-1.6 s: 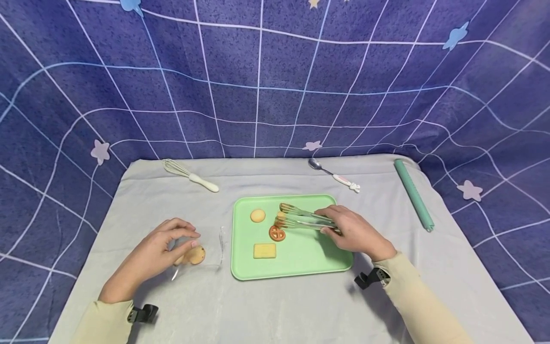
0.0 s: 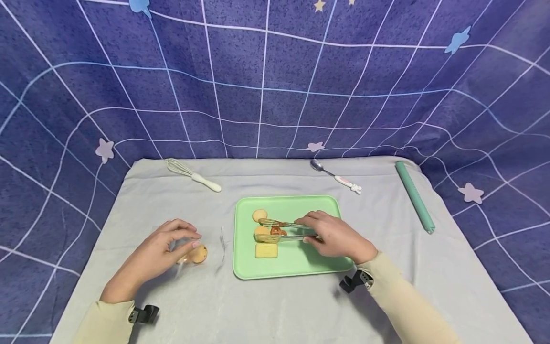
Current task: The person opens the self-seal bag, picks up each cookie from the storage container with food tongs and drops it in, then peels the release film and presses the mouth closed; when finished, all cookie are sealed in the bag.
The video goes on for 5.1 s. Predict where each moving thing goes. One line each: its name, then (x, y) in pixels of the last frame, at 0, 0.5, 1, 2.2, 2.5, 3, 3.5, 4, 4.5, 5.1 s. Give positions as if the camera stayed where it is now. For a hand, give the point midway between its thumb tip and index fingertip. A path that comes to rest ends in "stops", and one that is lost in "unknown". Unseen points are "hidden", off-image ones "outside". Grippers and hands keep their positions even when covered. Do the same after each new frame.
metal food tongs: (289, 231) (268, 240) (237, 245) (291, 236) (304, 231) (319, 228) (314, 229) (308, 230) stops
golden round cookie: (261, 234) (238, 242) (206, 251) (204, 260) stops
right hand: (294, 231) (273, 238) (245, 242) (293, 236) (307, 232) (321, 229) (315, 230) (310, 231) (310, 232) (306, 233)

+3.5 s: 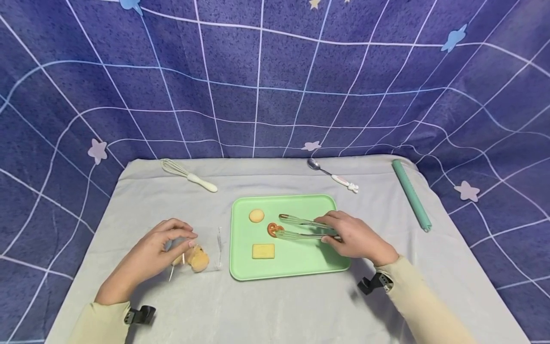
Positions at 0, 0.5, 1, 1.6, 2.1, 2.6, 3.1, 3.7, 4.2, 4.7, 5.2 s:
metal food tongs: (311, 229) (305, 230) (304, 230) (301, 231) (302, 232) (276, 237) (236, 245) (219, 243) (270, 243) (297, 242) (297, 242)
brown pretzel cookie: (275, 230) (274, 230) (273, 230) (272, 232) (272, 233) (245, 240) (202, 246) (196, 250) (191, 254) stops
right hand: (312, 230) (307, 231) (307, 232) (303, 233) (304, 234) (280, 238) (240, 244) (226, 242) (273, 242) (301, 241) (301, 241)

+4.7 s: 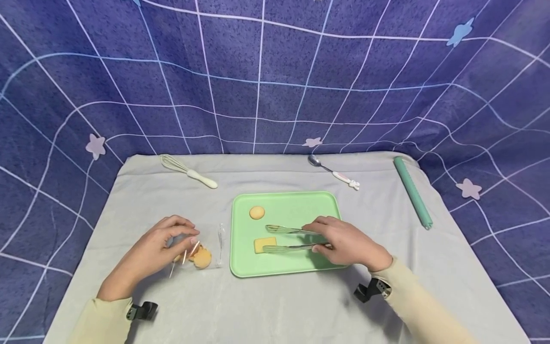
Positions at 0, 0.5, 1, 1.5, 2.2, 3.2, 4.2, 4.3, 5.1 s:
metal food tongs: (297, 240) (298, 239) (299, 241) (299, 242) (291, 241) (218, 241) (280, 214) (284, 213) (295, 206)
yellow rectangular biscuit: (265, 245) (265, 245) (265, 245) (265, 246) (253, 245) (181, 254) (180, 260) stops
right hand: (302, 239) (302, 239) (303, 242) (303, 243) (295, 238) (224, 240) (283, 216) (288, 214) (297, 207)

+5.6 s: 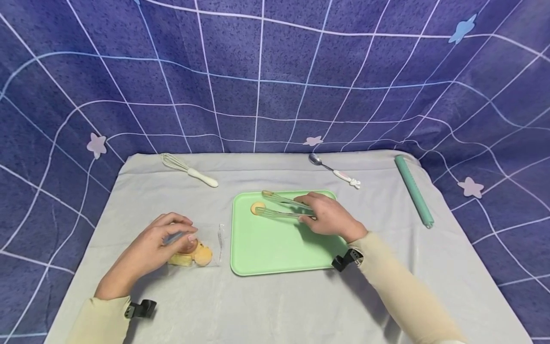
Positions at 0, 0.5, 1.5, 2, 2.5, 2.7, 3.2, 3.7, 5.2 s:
metal food tongs: (288, 207) (286, 209) (261, 241) (229, 237) (224, 236) (226, 237) (289, 225) (370, 224) (373, 236)
pale round cookie: (258, 208) (258, 208) (225, 247) (201, 243) stops
right hand: (291, 208) (287, 210) (264, 240) (238, 235) (232, 234) (236, 236) (292, 230) (364, 218) (238, 253)

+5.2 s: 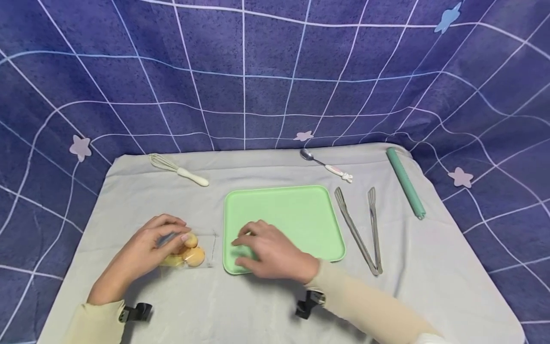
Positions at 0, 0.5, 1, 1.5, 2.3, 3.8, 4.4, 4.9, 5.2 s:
clear self-seal bag: (190, 250) (185, 252) (185, 249) (187, 247) (190, 240) (197, 239) (197, 242) stops
golden round cookie: (195, 257) (195, 257) (195, 257) (195, 257) hidden (209, 248) (210, 245) stops
brown pretzel cookie: (178, 249) (178, 249) (178, 249) (178, 249) (180, 244) hidden (186, 243) (190, 246) (190, 246)
yellow rectangular biscuit: (173, 260) (173, 260) (173, 260) (173, 260) (181, 252) (188, 251) (189, 255) (198, 260) (198, 260)
thin clear release film strip: hidden hidden hidden hidden hidden (217, 231) (243, 241) (276, 279) (295, 288)
left hand: (182, 235) (181, 236) (186, 224) (199, 221) (202, 212) (206, 220) (199, 217) (198, 212) (198, 212)
right hand: (229, 253) (189, 265) (188, 270) (188, 274) (190, 261) (219, 219) (255, 235) (300, 283) (323, 286)

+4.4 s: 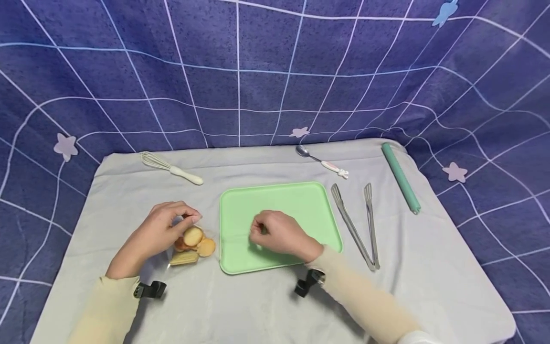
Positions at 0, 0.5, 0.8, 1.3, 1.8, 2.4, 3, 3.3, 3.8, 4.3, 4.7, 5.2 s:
clear self-seal bag: (192, 243) (193, 244) (193, 245) (195, 245) (197, 244) (196, 244) (197, 243) (200, 244) (210, 238) (206, 231) (209, 191) (261, 193)
golden round cookie: (206, 247) (209, 246) (209, 246) (210, 246) (212, 248) (210, 248) (210, 248) (210, 247) (214, 244) (220, 221) (226, 198) (274, 206)
brown pretzel cookie: (180, 245) (185, 247) (185, 247) (186, 248) (191, 250) (190, 252) (189, 250) hidden hidden hidden hidden hidden
yellow rectangular biscuit: (184, 257) (194, 262) (194, 262) (195, 262) (196, 263) (195, 262) (194, 261) (195, 261) (198, 254) (201, 247) (204, 204) (250, 205)
pale round cookie: (192, 236) (195, 238) (195, 239) (195, 239) (195, 244) (195, 243) (195, 239) (197, 239) hidden hidden hidden (258, 198)
thin clear release film strip: (240, 241) (274, 279) (293, 287) (298, 290) stops
left hand: (194, 217) (192, 212) (193, 212) (197, 211) (200, 215) (186, 216) (192, 212) (195, 219) (210, 262) (193, 238) (166, 189) (210, 171)
right hand: (252, 235) (298, 282) (321, 285) (293, 252) (220, 210) (205, 221) (204, 219) (205, 216) (204, 216) (208, 199) (242, 166) (295, 165)

